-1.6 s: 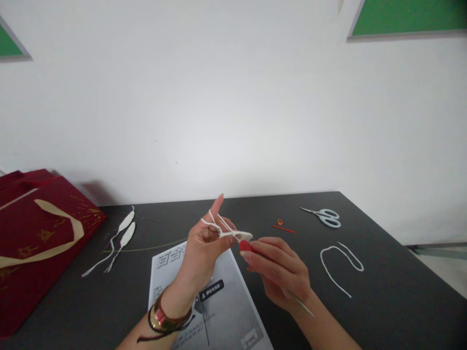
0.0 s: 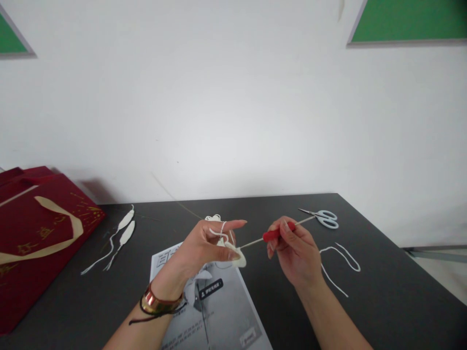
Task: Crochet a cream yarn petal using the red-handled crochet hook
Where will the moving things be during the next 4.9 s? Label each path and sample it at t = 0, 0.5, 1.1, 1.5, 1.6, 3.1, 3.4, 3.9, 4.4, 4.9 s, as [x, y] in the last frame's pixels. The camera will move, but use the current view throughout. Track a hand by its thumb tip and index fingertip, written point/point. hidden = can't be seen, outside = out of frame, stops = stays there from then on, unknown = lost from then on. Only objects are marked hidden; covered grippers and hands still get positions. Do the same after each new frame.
red-handled crochet hook: [277, 232] [260, 227] [267, 228] [252, 245] [252, 248] [276, 241] stops
cream crocheted petal on wire: [235, 255] [239, 232] [234, 233] [239, 228] [240, 230] [222, 258] [224, 253] [221, 252] [218, 262] [220, 260]
left hand: [240, 255]/[244, 226] [243, 235]/[238, 214] [240, 235]/[238, 211] [238, 229]/[227, 203] [237, 229]/[231, 204] [223, 249]/[234, 225] [227, 245]/[236, 224] [226, 249]/[235, 227] [223, 257]/[236, 233] [227, 256]/[239, 235]
right hand: [281, 222]/[274, 230] [267, 221]/[262, 222] [269, 222]/[261, 224] [255, 258]/[246, 248] [256, 262]/[246, 252] [278, 242]/[270, 241] [275, 244]/[267, 243] [276, 238]/[269, 237] [278, 242]/[272, 243] [275, 235]/[269, 239]

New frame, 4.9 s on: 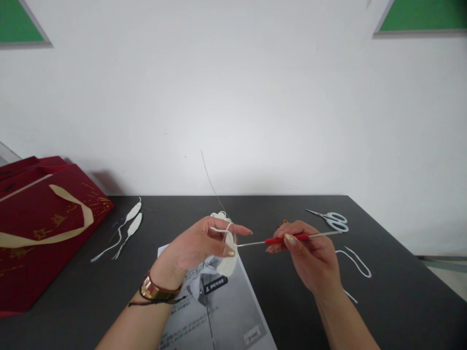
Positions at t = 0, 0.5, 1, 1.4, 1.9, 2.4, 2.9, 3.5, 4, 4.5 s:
red-handled crochet hook: [286, 239] [288, 239] [273, 228] [266, 226] [266, 226] [271, 224] [269, 226] [274, 225] [272, 225] [289, 230]
cream crocheted petal on wire: [228, 257] [224, 258] [239, 238] [248, 240] [247, 234] [251, 233] [252, 236] [251, 235] [250, 239] [249, 240]
left hand: [236, 254]/[247, 233] [231, 254]/[245, 234] [244, 241]/[249, 222] [252, 233]/[255, 219] [251, 233]/[247, 208] [251, 230]/[246, 209] [253, 231]/[243, 202] [251, 230]/[241, 203] stops
right hand: [286, 235]/[280, 239] [290, 238]/[284, 241] [282, 221]/[275, 223] [275, 220]/[266, 222] [274, 220]/[266, 221] [277, 218]/[270, 219] [277, 218]/[268, 221] [281, 218]/[273, 220] [280, 218]/[274, 221] [293, 222]/[286, 227]

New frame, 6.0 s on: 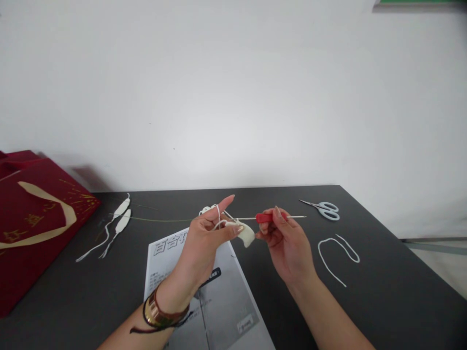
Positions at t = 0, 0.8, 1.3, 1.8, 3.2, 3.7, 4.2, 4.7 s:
red-handled crochet hook: [266, 218] [266, 218] [282, 222] [287, 236] [253, 241] [257, 240] [255, 239] [249, 243]
cream crocheted petal on wire: [244, 233] [246, 236] [246, 238] [241, 231] [241, 221] [237, 217] [239, 218] [233, 218]
left hand: [242, 223]/[232, 196] [244, 226]/[234, 197] [243, 228]/[234, 198] [241, 223]/[230, 196] [234, 220]/[225, 191] [233, 218]/[216, 187] stops
right hand: [275, 209]/[268, 213] [277, 207]/[270, 214] [290, 212]/[282, 218] [286, 235]/[276, 232] [256, 254]/[245, 244] [258, 248]/[249, 239] [259, 251]/[246, 241] [250, 255]/[239, 245]

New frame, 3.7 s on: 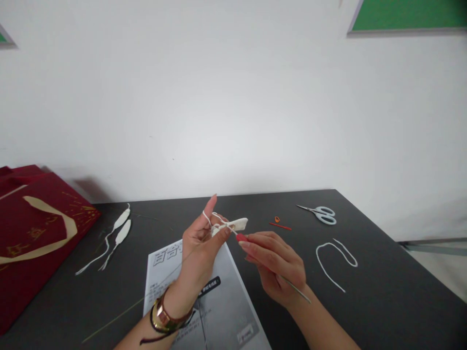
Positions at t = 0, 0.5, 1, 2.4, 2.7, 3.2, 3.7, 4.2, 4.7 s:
red-handled crochet hook: [252, 248] [250, 247] [245, 251] [258, 226] [258, 224] [253, 224] [264, 244] [261, 247] [268, 235]
cream crocheted petal on wire: [233, 226] [236, 227] [229, 226] [241, 233] [239, 231] [234, 229] [237, 228] [235, 227] [235, 237]
left hand: [229, 226]/[213, 197] [231, 227]/[214, 195] [229, 225]/[214, 195] [238, 233]/[235, 214] [235, 229]/[236, 216] [233, 229]/[219, 202] [235, 228]/[219, 200] [234, 226]/[216, 199] [225, 228]/[224, 199]
right hand: [253, 256]/[243, 247] [254, 258]/[241, 249] [246, 262]/[234, 253] [265, 218]/[257, 220] [265, 217]/[256, 220] [260, 219]/[253, 219] [254, 245]/[247, 234] [253, 243]/[245, 233] [265, 236]/[259, 231]

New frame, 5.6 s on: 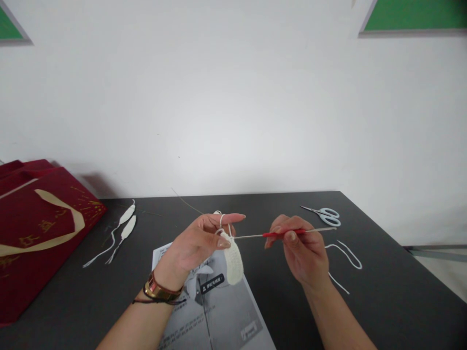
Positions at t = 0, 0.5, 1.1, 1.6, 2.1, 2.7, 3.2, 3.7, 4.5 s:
red-handled crochet hook: [283, 233] [283, 230] [266, 223] [273, 225] [285, 230] [283, 249] [261, 247] [251, 247] [287, 240]
cream crocheted petal on wire: [233, 259] [237, 264] [246, 237] [247, 242] [244, 240] [240, 233] [243, 225] [236, 223] [241, 245]
left hand: [228, 244]/[241, 219] [234, 255]/[245, 232] [243, 233]/[243, 208] [245, 236]/[244, 211] [243, 233]/[242, 209] [242, 229]/[240, 208] [240, 224]/[231, 200] [237, 223]/[225, 196] [242, 241]/[244, 215]
right hand: [288, 231]/[279, 233] [285, 222]/[279, 231] [274, 215]/[266, 218] [280, 216]/[274, 223] [287, 225]/[278, 228] [274, 248]/[267, 243] [261, 257]/[253, 247] [249, 262]/[240, 252] [288, 240]/[276, 239]

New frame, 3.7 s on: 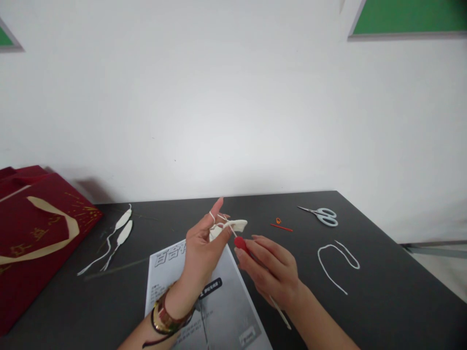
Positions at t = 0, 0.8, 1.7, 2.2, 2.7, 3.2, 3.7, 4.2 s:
red-handled crochet hook: [247, 251] [282, 243] [260, 225] [257, 224] [255, 226] [256, 227] [262, 246] [267, 238]
cream crocheted petal on wire: [231, 227] [237, 249] [242, 229] [237, 230] [237, 230] [239, 231] [242, 228] [236, 234]
left hand: [233, 226]/[220, 199] [237, 245]/[240, 218] [239, 231]/[237, 211] [236, 228]/[232, 206] [235, 229]/[229, 211] [236, 232]/[236, 222] [235, 226]/[226, 205] [229, 227]/[230, 208]
right hand: [245, 266]/[235, 256] [283, 243]/[271, 242] [267, 218]/[260, 220] [265, 219]/[259, 219] [260, 220]/[257, 221] [261, 220]/[257, 223] [256, 245]/[251, 236] [266, 237]/[258, 233]

